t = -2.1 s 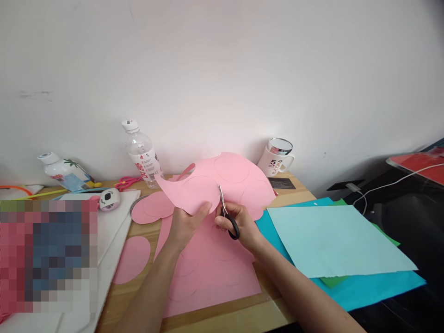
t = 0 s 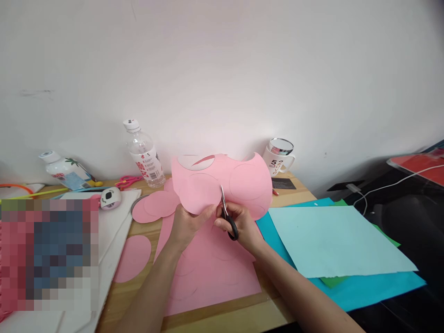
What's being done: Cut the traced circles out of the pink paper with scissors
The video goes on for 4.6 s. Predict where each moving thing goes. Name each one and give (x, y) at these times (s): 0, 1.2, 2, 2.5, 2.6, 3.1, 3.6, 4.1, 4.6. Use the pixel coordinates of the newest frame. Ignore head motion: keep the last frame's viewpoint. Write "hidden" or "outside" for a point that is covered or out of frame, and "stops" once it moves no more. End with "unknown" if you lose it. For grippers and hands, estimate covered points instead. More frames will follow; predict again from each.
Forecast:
pink paper sheet with circular cutouts: (221, 182) (225, 184) (226, 184) (226, 183) (226, 184) (226, 184) (227, 185) stops

